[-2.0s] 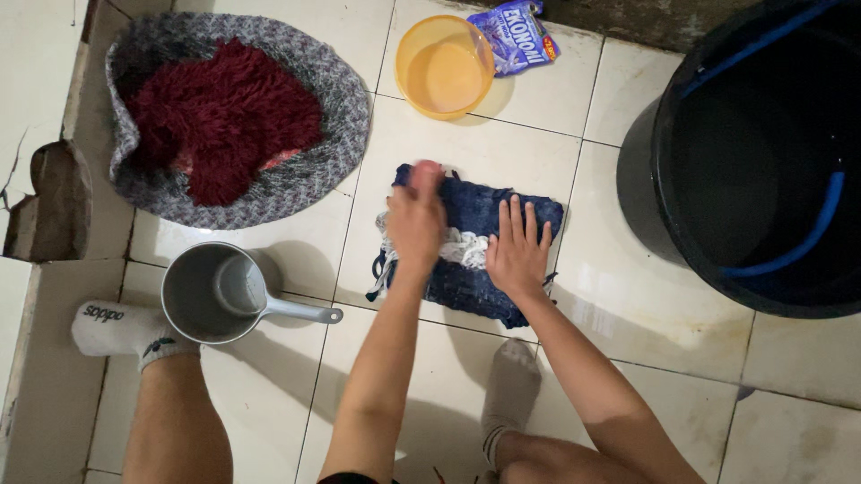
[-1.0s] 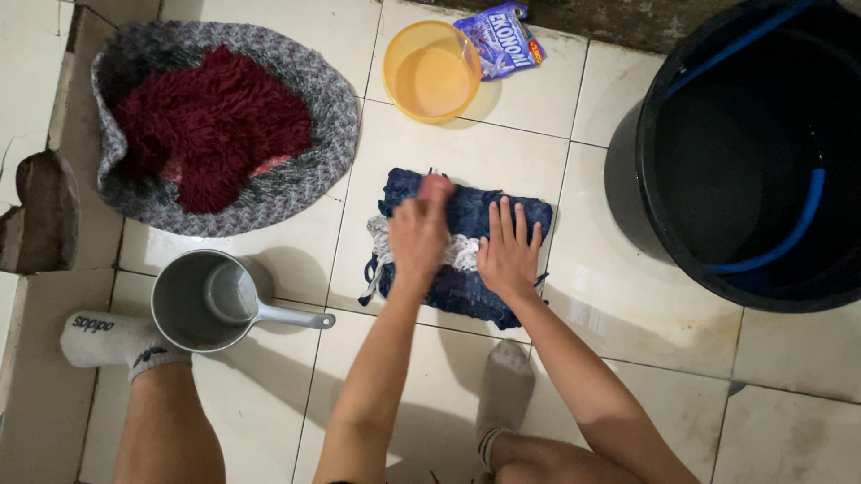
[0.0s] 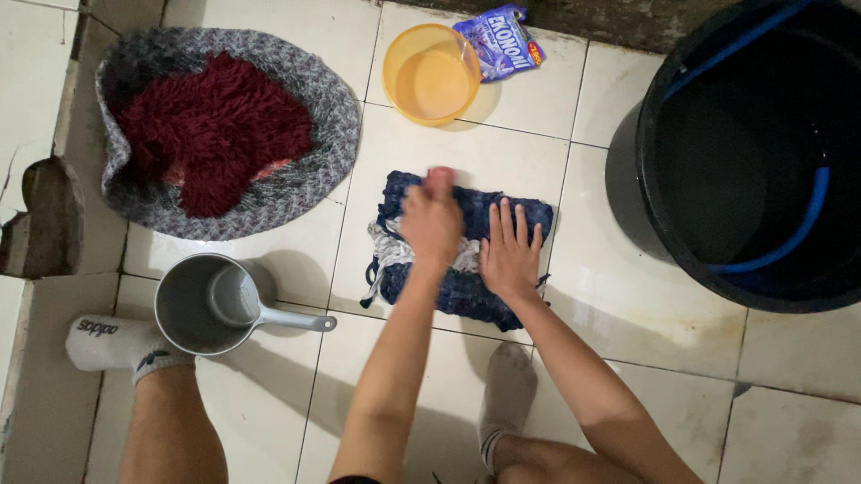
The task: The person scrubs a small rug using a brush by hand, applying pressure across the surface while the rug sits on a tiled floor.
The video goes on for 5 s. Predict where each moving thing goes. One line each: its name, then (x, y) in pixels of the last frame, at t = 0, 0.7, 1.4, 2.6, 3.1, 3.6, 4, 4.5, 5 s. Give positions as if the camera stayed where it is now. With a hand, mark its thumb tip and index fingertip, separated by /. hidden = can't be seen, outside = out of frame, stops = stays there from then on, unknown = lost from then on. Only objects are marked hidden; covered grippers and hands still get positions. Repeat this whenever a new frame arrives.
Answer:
pink scrub brush: (439, 186) (390, 183) (466, 213) (431, 193) (443, 201) (439, 196) (467, 205) (457, 203) (456, 210)
left hand: (445, 198)/(443, 174) (408, 196)/(397, 167) (468, 236)/(467, 204) (437, 211)/(439, 181) (449, 219)/(457, 192) (443, 220)/(447, 187) (471, 227)/(471, 194) (465, 227)/(466, 195) (462, 232)/(465, 202)

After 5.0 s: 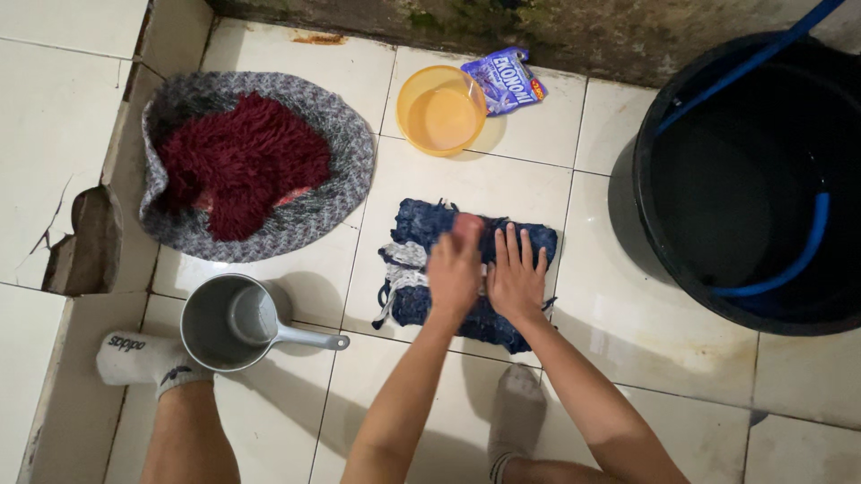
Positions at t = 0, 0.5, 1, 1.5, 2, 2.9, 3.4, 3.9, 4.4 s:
pink scrub brush: (465, 231) (432, 223) (433, 213) (419, 215) (418, 221) (417, 235) (431, 242) (450, 257) (445, 276)
left hand: (471, 252)/(474, 223) (446, 243)/(441, 214) (446, 228)/(443, 198) (435, 230)/(427, 203) (434, 242)/(427, 213) (433, 254)/(427, 227) (450, 260)/(442, 233) (462, 277)/(459, 250) (453, 297)/(454, 269)
right hand: (491, 265)/(501, 231) (491, 265)/(502, 231) (490, 266)/(501, 230) (492, 265)/(503, 230) (492, 266)/(502, 232) (488, 278)/(491, 246) (480, 298)/(494, 262) (483, 301)/(494, 264) (482, 304)/(496, 267)

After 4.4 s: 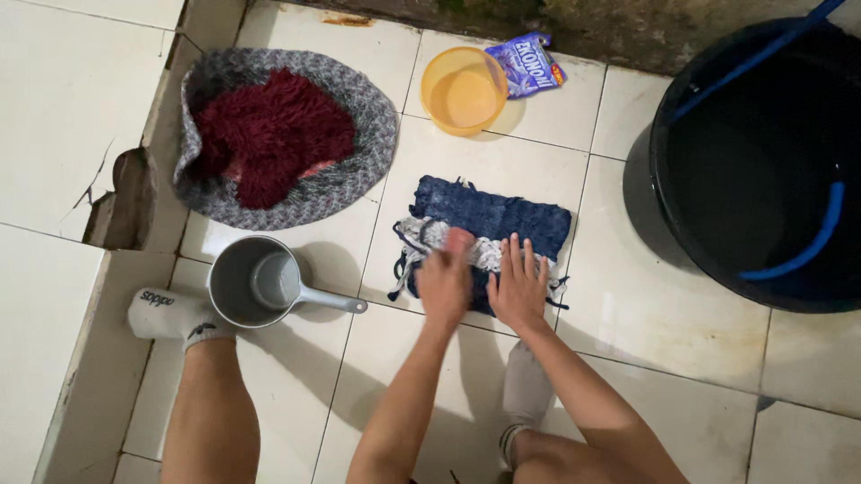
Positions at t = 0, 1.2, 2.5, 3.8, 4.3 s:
pink scrub brush: (456, 246) (444, 255) (417, 253) (462, 282) (463, 284)
left hand: (463, 267)/(465, 239) (450, 275)/(453, 248) (428, 269)/(430, 243) (458, 298)/(471, 273) (462, 301)/(472, 276)

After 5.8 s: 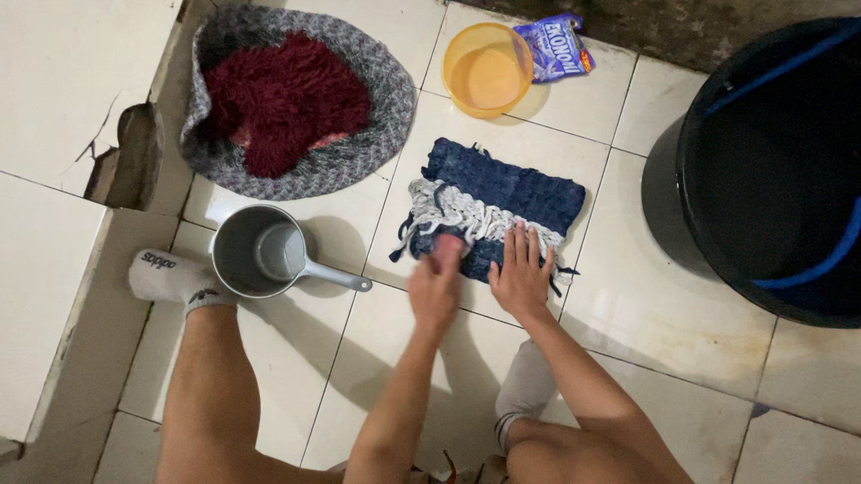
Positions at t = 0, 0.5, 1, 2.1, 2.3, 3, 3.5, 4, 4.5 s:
pink scrub brush: (445, 253) (436, 252) (432, 252) (441, 242) (477, 261) (424, 245) (427, 244) (432, 245) (429, 232)
left hand: (448, 270)/(455, 245) (442, 273)/(446, 245) (441, 270)/(444, 243) (452, 262)/(453, 233) (474, 280)/(487, 255) (438, 260)/(438, 235) (438, 259)/(440, 234) (444, 261)/(445, 234) (441, 249)/(443, 221)

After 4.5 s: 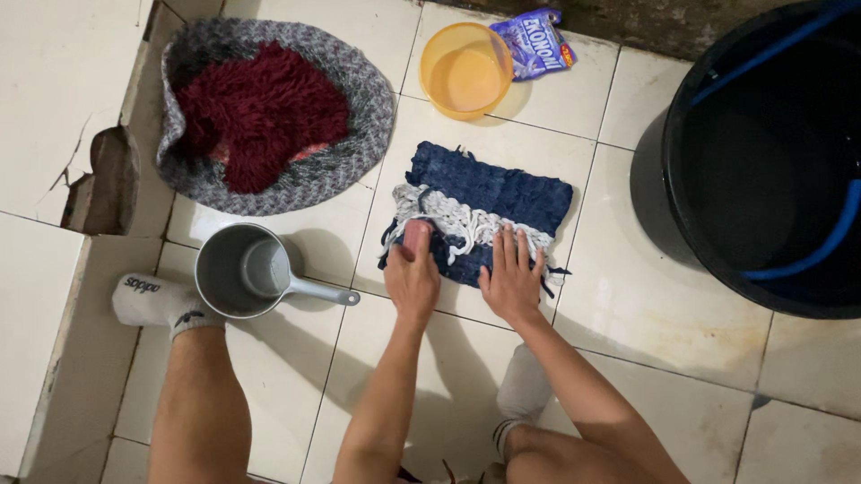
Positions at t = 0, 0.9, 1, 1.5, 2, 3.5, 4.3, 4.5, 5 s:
pink scrub brush: (417, 239) (431, 204) (404, 197) (415, 187) (427, 173) (472, 163) (436, 157) (494, 176) (424, 185)
left hand: (430, 256)/(430, 228) (438, 222)/(441, 192) (416, 210)/(409, 181) (426, 204)/(422, 173) (440, 197)/(436, 164) (478, 186)/(482, 156) (451, 176)/(445, 150) (495, 201)/(494, 170) (442, 202)/(428, 174)
right hand: (484, 271)/(499, 235) (484, 270)/(498, 233) (485, 267)/(498, 233) (494, 220)/(510, 187) (499, 219)/(507, 186) stops

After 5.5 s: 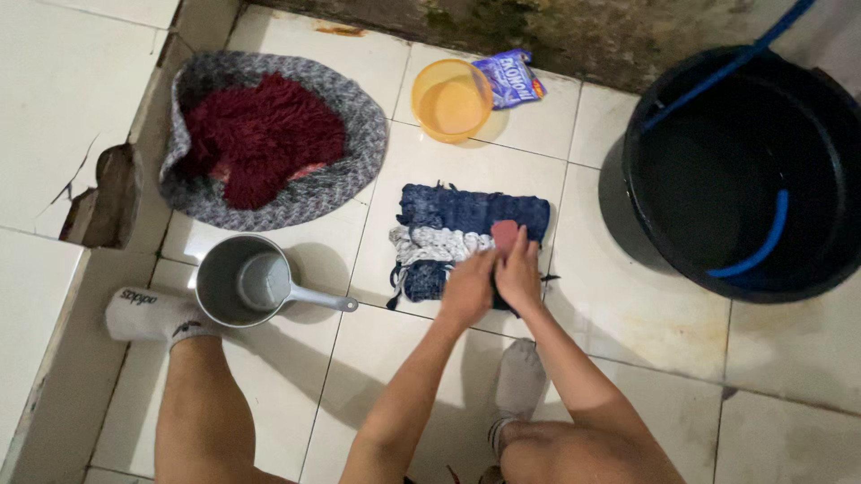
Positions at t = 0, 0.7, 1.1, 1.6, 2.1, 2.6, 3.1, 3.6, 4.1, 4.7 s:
pink scrub brush: (504, 239) (503, 218) (520, 194) (531, 219) (520, 252) (511, 269) (522, 283) (525, 282) (512, 283) (481, 288)
left hand: (487, 270)/(486, 242) (466, 282)/(450, 238) stops
right hand: (498, 250)/(527, 228) (494, 230)/(512, 202) (508, 206)/(517, 182) (519, 235)/(529, 205) (507, 266)/(520, 236) (498, 284)/(514, 252) (507, 299)/(523, 269) (509, 296)/(529, 266) (498, 297)/(513, 267) (474, 306)/(481, 273)

